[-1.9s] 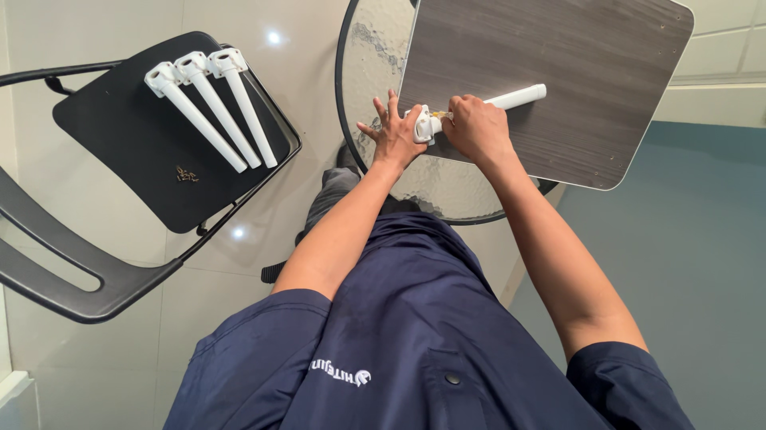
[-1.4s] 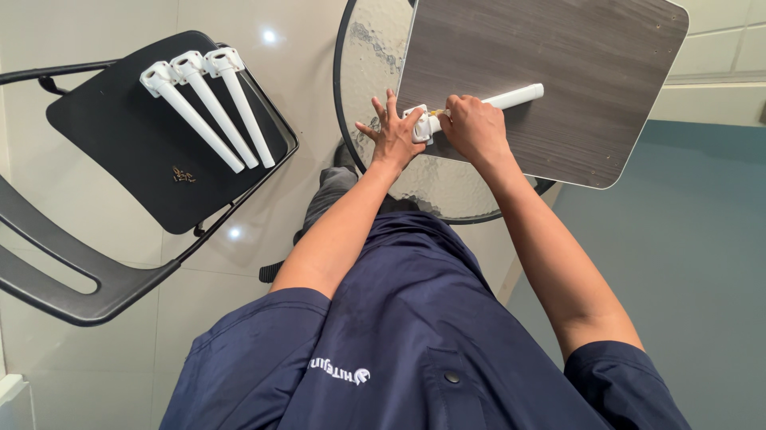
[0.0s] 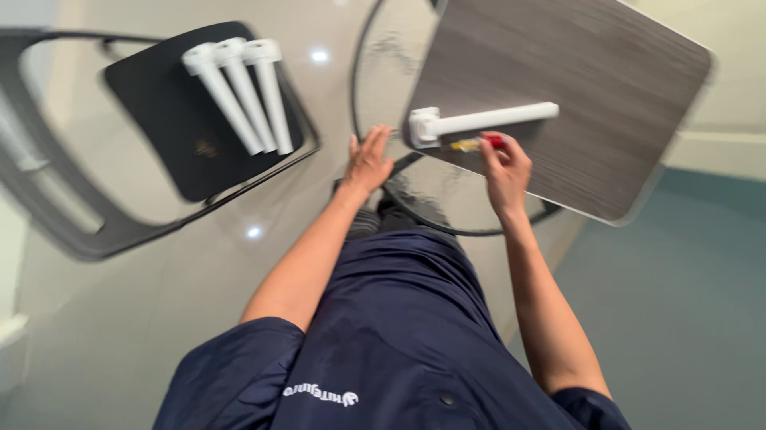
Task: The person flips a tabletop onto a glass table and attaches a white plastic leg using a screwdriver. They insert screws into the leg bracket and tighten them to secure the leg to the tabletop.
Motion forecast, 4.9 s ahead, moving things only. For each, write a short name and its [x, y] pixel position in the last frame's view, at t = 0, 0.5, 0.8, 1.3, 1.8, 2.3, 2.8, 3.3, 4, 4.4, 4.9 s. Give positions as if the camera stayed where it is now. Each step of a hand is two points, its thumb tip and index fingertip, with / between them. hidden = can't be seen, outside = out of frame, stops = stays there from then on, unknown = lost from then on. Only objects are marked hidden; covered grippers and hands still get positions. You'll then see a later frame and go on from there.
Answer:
red-handled screwdriver: [481, 143] [385, 179] [326, 195] [227, 160] [194, 142] [208, 146] [314, 179] [447, 199] [453, 148] [454, 104] [444, 104]
small brass screw: hidden hidden hidden hidden hidden hidden [293, 188] [423, 204] [429, 155] [439, 111] [426, 116]
left hand: [391, 160]/[388, 128] [337, 209]/[326, 192] [281, 212]/[270, 204] [216, 187]/[207, 184] [198, 181]/[192, 178] [199, 184]/[194, 179] [295, 189]/[298, 185] [415, 203]/[414, 200] [421, 155]/[418, 153] [417, 121]/[402, 140] [422, 123]/[404, 141]
right hand: [484, 141]/[483, 139] [381, 186]/[383, 187] [321, 202]/[328, 198] [223, 163]/[228, 158] [196, 146]/[194, 141] [202, 153]/[209, 156] [303, 187]/[301, 189] [428, 203]/[426, 206] [438, 153]/[438, 157] [442, 113]/[449, 108] [434, 114]/[440, 114]

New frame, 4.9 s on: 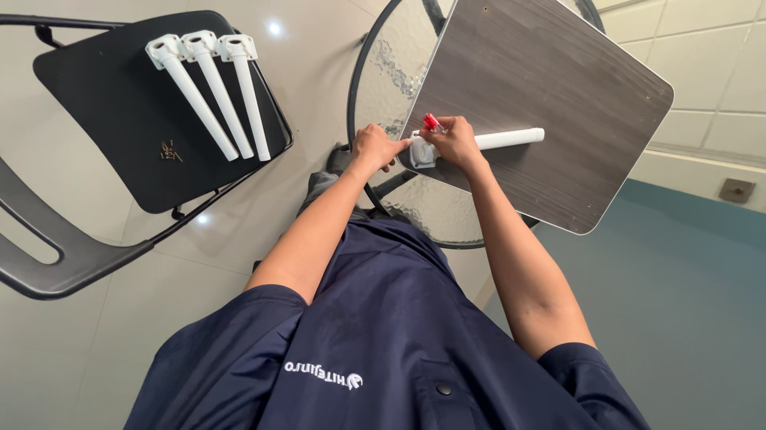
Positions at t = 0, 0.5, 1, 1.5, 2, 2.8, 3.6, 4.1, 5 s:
red-handled screwdriver: [432, 123] [423, 122] [462, 114] [444, 132] [429, 136] [417, 133] [412, 130] [405, 128] [397, 121]
left hand: [411, 140]/[392, 156] [410, 140]/[391, 155] [410, 135]/[389, 154] [406, 136]/[385, 151] [402, 134]/[381, 148] [402, 129]/[375, 138] [403, 129]/[373, 134] [401, 130]/[372, 136] [384, 127]/[369, 123]
right hand: [422, 132]/[427, 132] [416, 133]/[423, 122] [451, 119]/[453, 117] [442, 135]/[450, 124] [422, 139]/[428, 129] [421, 135]/[429, 133] [415, 129]/[431, 129] [406, 123]/[425, 126] [402, 122]/[411, 112]

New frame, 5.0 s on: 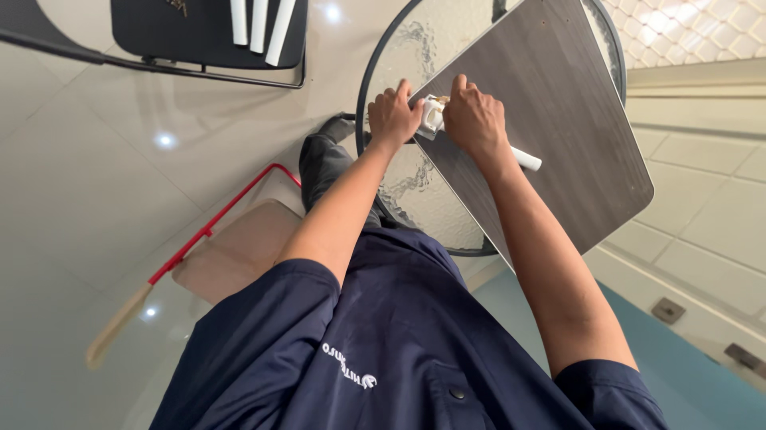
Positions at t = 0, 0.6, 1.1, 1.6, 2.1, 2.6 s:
red-handled screwdriver: [445, 99] [444, 98] [446, 97] [444, 97] [451, 100] [465, 85]
left hand: [422, 103]/[410, 93] [428, 136]/[433, 99] [418, 129]/[427, 94] [415, 130]/[430, 95] [421, 132]/[432, 98] [406, 156]/[414, 121]
right hand: [449, 102]/[462, 97] [447, 98]/[459, 90] [448, 98]/[461, 87] [442, 92]/[457, 90] [451, 103]/[462, 99] [460, 90]/[469, 83]

